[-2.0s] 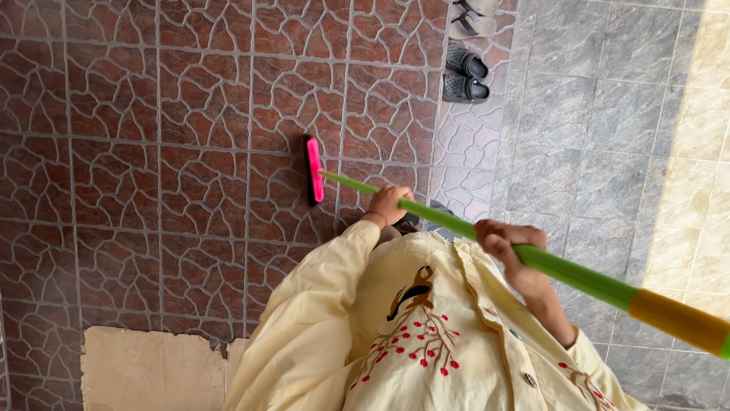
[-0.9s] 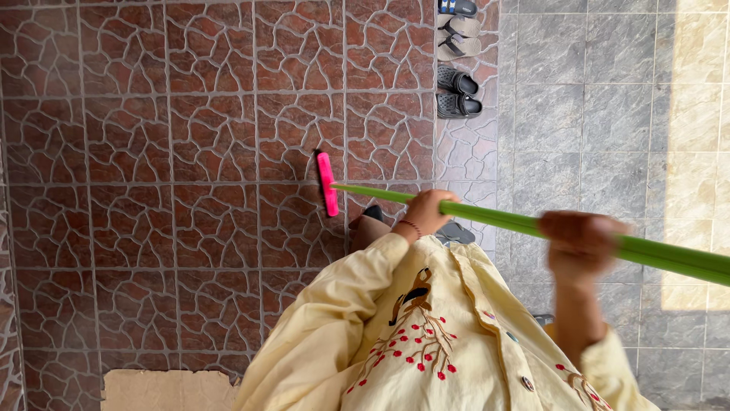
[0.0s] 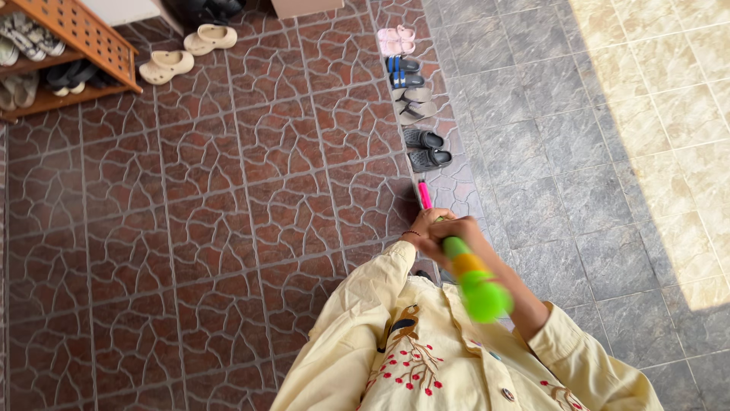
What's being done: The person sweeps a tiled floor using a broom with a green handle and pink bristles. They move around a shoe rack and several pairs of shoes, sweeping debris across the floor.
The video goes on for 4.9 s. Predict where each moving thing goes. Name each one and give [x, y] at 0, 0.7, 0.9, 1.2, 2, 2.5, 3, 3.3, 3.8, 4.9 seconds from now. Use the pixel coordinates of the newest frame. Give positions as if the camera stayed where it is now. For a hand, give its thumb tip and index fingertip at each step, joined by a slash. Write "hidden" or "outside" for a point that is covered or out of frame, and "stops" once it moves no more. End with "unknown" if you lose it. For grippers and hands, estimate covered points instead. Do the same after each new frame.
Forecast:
broom with green handle and pink head: [449, 237] [408, 227] [401, 237] [435, 232] [451, 222] [395, 242] [422, 226] [419, 231] [383, 232] [419, 193]
left hand: [453, 230]/[452, 224] [394, 232]/[389, 229] [388, 239]/[388, 234] [430, 230]/[432, 227] [440, 233]/[434, 231] [380, 241]/[381, 241] [437, 226]/[437, 222] [440, 227]/[431, 227] [380, 236]/[373, 240] [440, 199]/[427, 199]
right hand: [423, 240]/[447, 250] [443, 210]/[443, 230] [422, 227]/[431, 247] [449, 222]/[464, 245] [509, 193]/[517, 228] [419, 236]/[427, 253] [401, 235]/[423, 250] [390, 258]/[411, 261] [405, 221]/[416, 239] [391, 214]/[415, 214]

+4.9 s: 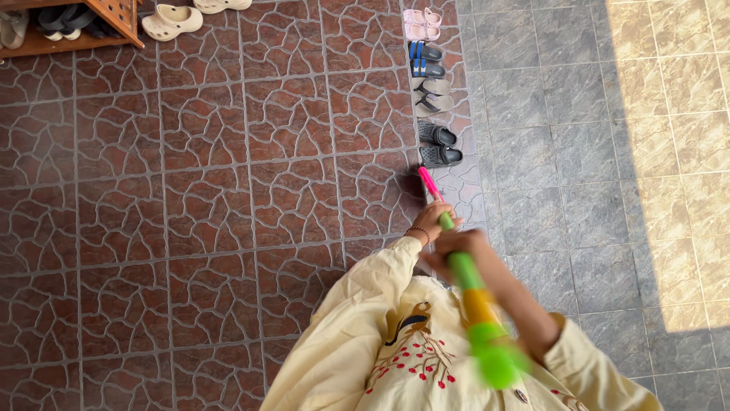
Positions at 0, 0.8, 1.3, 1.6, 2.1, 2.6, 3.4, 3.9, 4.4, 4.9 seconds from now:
broom with green handle and pink head: [447, 223] [445, 208] [463, 188] [462, 174] [418, 164] [430, 160] [408, 160] [405, 143] [406, 127] [429, 109]
left hand: [462, 222]/[448, 219] [430, 216]/[424, 217] [470, 194]/[461, 191] [474, 179]/[459, 180] [406, 177]/[395, 180] [429, 172]/[423, 172] [431, 173]/[420, 169] [393, 160]/[389, 164] [413, 146]/[408, 148] [445, 132]/[432, 133]
right hand: [425, 258]/[451, 262] [483, 187]/[487, 207] [456, 201]/[482, 210] [452, 195]/[475, 199] [458, 126]/[472, 154] [438, 136]/[461, 158] [355, 173]/[370, 180] [454, 92]/[457, 122] [401, 87]/[416, 110] [401, 91]/[421, 96]

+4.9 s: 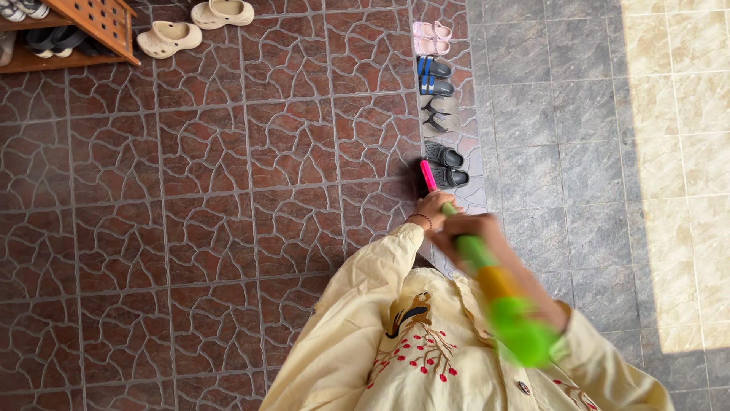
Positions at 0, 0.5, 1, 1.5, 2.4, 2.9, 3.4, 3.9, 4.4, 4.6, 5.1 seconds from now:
broom with green handle and pink head: [451, 211] [437, 191] [474, 186] [463, 171] [414, 158] [433, 149] [430, 137] [426, 137] [454, 102] [456, 95] [462, 66]
left hand: [463, 212]/[449, 210] [419, 197]/[408, 201] [462, 190]/[458, 192] [473, 178]/[461, 178] [410, 167]/[405, 169] [447, 164]/[436, 162] [422, 163]/[410, 163] [415, 152]/[410, 153] [461, 128]/[455, 122] [467, 118]/[456, 116] [446, 96]/[434, 105]
right hand: [430, 234]/[451, 242] [498, 169]/[493, 191] [508, 169]/[516, 190] [445, 182]/[472, 193] [429, 132]/[450, 155] [411, 141]/[439, 155] [496, 76]/[500, 113] [453, 95]/[462, 119] [448, 78]/[479, 90] [444, 80]/[472, 87] outside/[543, 21]

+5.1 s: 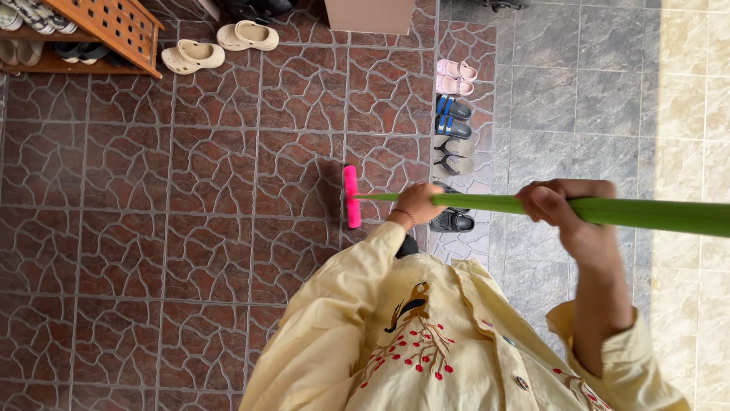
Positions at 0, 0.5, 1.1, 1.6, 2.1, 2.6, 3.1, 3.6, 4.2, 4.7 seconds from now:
broom with green handle and pink head: [463, 201] [445, 203] [449, 174] [449, 150] [403, 157] [430, 148] [390, 144] [423, 122] [485, 94] [420, 102]
left hand: [448, 201]/[435, 206] [428, 205]/[420, 207] [471, 181]/[456, 179] [441, 161]/[437, 159] [403, 161]/[394, 169] [451, 163]/[442, 161] [381, 154]/[375, 158] [416, 136]/[409, 143] [480, 117]/[472, 120] [400, 120]/[394, 123]
right hand: [539, 188]/[542, 223] [496, 188]/[493, 207] [426, 187]/[448, 201] [499, 114]/[489, 127] [413, 130]/[418, 150] [397, 137]/[416, 150] [438, 116]/[445, 143] [449, 84]/[458, 105] [508, 47]/[507, 57] [472, 68]/[474, 85]

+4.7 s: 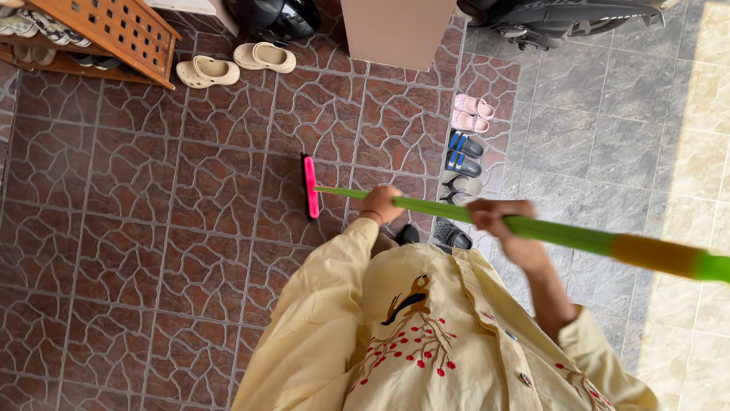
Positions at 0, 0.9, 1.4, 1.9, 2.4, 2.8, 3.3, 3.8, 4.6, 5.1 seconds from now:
broom with green handle and pink head: [427, 207] [479, 183] [469, 153] [416, 163] [428, 145] [400, 157] [421, 120] [480, 107] [497, 76] [487, 78]
left hand: [405, 203]/[399, 204] [479, 189]/[476, 187] [450, 160]/[444, 163] [407, 170]/[401, 171] [445, 163]/[441, 158] [429, 170]/[420, 164] [404, 130]/[397, 134] [465, 126]/[459, 129] [465, 100]/[456, 105] [462, 105]/[455, 107]
right hand: [481, 214]/[482, 230] [472, 191]/[498, 207] [534, 132]/[539, 167] [442, 152]/[443, 167] [392, 136]/[410, 150] [338, 173]/[355, 178] [470, 80]/[463, 104] [522, 55]/[525, 82] [580, 22]/[577, 44] [540, 22]/[542, 40]

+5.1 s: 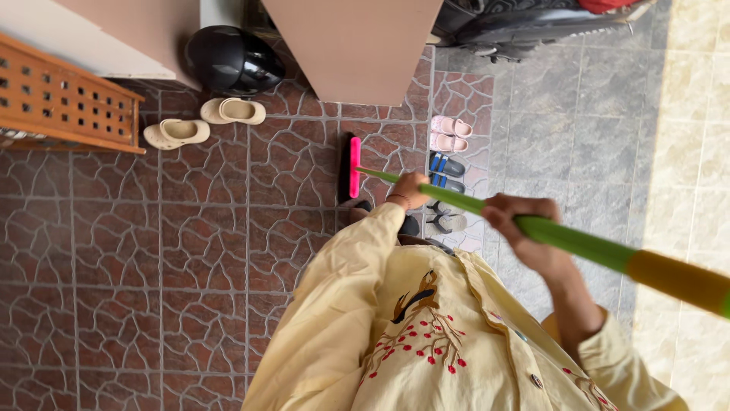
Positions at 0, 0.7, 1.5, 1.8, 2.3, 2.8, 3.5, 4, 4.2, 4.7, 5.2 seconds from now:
broom with green handle and pink head: [449, 198] [466, 183] [436, 170] [467, 169] [513, 160] [493, 152] [575, 143] [487, 102] [506, 109] [525, 140] [471, 115]
left hand: [431, 190]/[426, 191] [458, 183]/[454, 181] [418, 167]/[413, 166] [461, 170]/[455, 168] [480, 163]/[464, 164] [460, 156]/[454, 158] [531, 156]/[527, 150] [470, 96]/[472, 95] [477, 105]/[484, 100] [491, 147]/[494, 145] [455, 102]/[458, 103]
right hand: [487, 211]/[490, 227] [482, 195]/[487, 203] [475, 163]/[469, 186] [479, 166]/[484, 189] [615, 153]/[603, 174] [554, 145]/[559, 164] [684, 104]/[656, 141] [533, 86]/[518, 104] [568, 108]/[541, 123] [619, 143]/[571, 160] [516, 115]/[490, 125]

